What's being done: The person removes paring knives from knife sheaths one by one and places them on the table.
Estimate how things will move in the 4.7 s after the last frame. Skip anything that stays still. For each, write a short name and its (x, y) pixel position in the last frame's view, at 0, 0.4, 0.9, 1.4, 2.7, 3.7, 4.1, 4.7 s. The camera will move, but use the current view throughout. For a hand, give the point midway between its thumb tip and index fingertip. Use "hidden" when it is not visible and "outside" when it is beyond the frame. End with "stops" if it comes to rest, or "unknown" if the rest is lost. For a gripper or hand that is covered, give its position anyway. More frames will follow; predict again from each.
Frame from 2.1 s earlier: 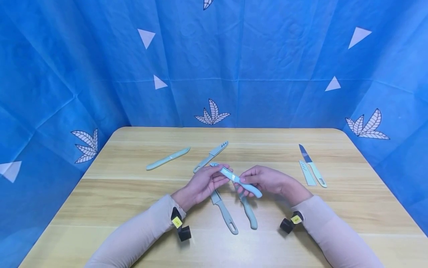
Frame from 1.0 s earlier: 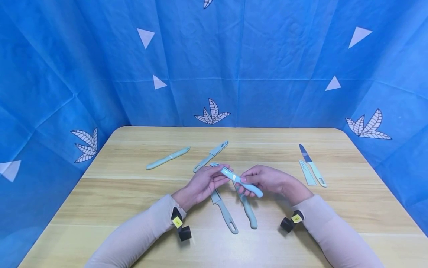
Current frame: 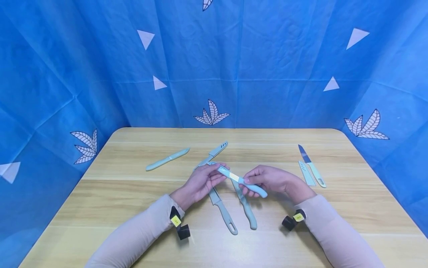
light blue paring knife: (244, 182) (245, 182) (248, 182) (249, 182) (255, 171) (262, 164) (267, 161) (273, 157)
light blue knife sheath: (222, 170) (221, 169) (219, 168) (217, 167) (219, 166) (234, 165) (241, 162) (250, 158)
left hand: (219, 165) (217, 163) (215, 162) (213, 161) (215, 160) (231, 161) (239, 158) (247, 156)
right hand: (240, 186) (241, 186) (244, 186) (245, 185) (253, 174) (259, 166) (263, 163) (270, 159)

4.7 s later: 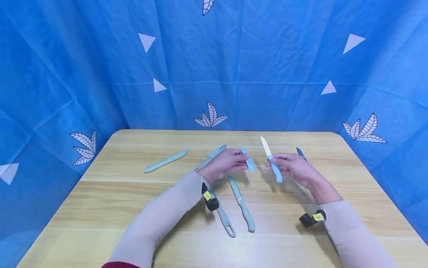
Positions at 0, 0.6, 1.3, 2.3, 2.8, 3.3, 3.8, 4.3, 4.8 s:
light blue paring knife: (272, 159) (279, 157) (285, 159) (291, 164) (293, 166) stops
light blue knife sheath: (249, 160) (260, 159) (267, 162) (279, 169) (284, 171) (286, 174) stops
left hand: (246, 158) (259, 157) (267, 161) (279, 170) (282, 171) (282, 175) (280, 176) (281, 173) (275, 166)
right hand: (268, 160) (277, 157) (285, 161) (291, 166) stops

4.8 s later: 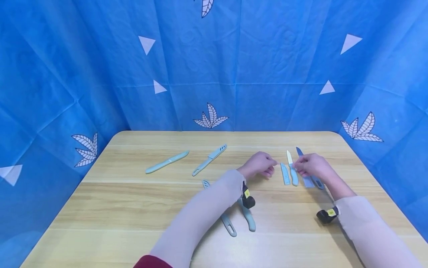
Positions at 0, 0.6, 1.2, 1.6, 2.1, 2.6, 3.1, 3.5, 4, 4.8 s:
mint green paring knife: (245, 209) (245, 209) (245, 209) (245, 209) (245, 209) (245, 209) (245, 209) (245, 209) (241, 204) (246, 196)
left hand: (274, 166) (261, 160) (248, 159) (244, 160) (241, 166) (239, 176) (240, 184) (238, 191) (236, 194) (236, 190)
right hand: (292, 167) (292, 169) (291, 164) (286, 163) (273, 170) (258, 184) (248, 196) (245, 201) (243, 206) (247, 202)

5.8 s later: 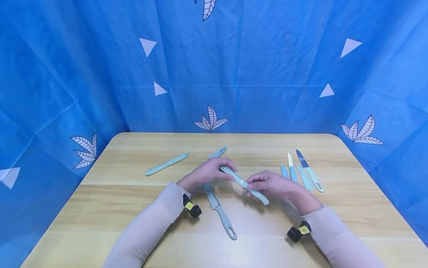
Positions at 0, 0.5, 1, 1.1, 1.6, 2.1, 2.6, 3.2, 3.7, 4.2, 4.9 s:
left hand: (234, 176) (231, 165) (232, 164) (233, 164) (232, 163) (228, 166) (227, 169) stops

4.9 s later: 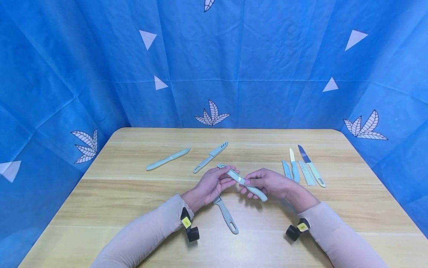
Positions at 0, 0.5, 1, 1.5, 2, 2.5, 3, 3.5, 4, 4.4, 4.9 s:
mint green paring knife: (245, 184) (246, 184) (246, 183) (247, 183) (248, 183) (248, 182) (249, 182) (252, 182) (255, 181) (256, 179) (259, 173)
mint green knife sheath: (231, 173) (232, 174) (232, 174) (232, 173) (232, 173) (231, 172) (229, 170) (225, 167) (223, 165) (223, 166) (228, 167)
right hand: (241, 186) (242, 186) (242, 186) (243, 185) (243, 185) (244, 184) (246, 185) (249, 185) (252, 183) (253, 181) (255, 175)

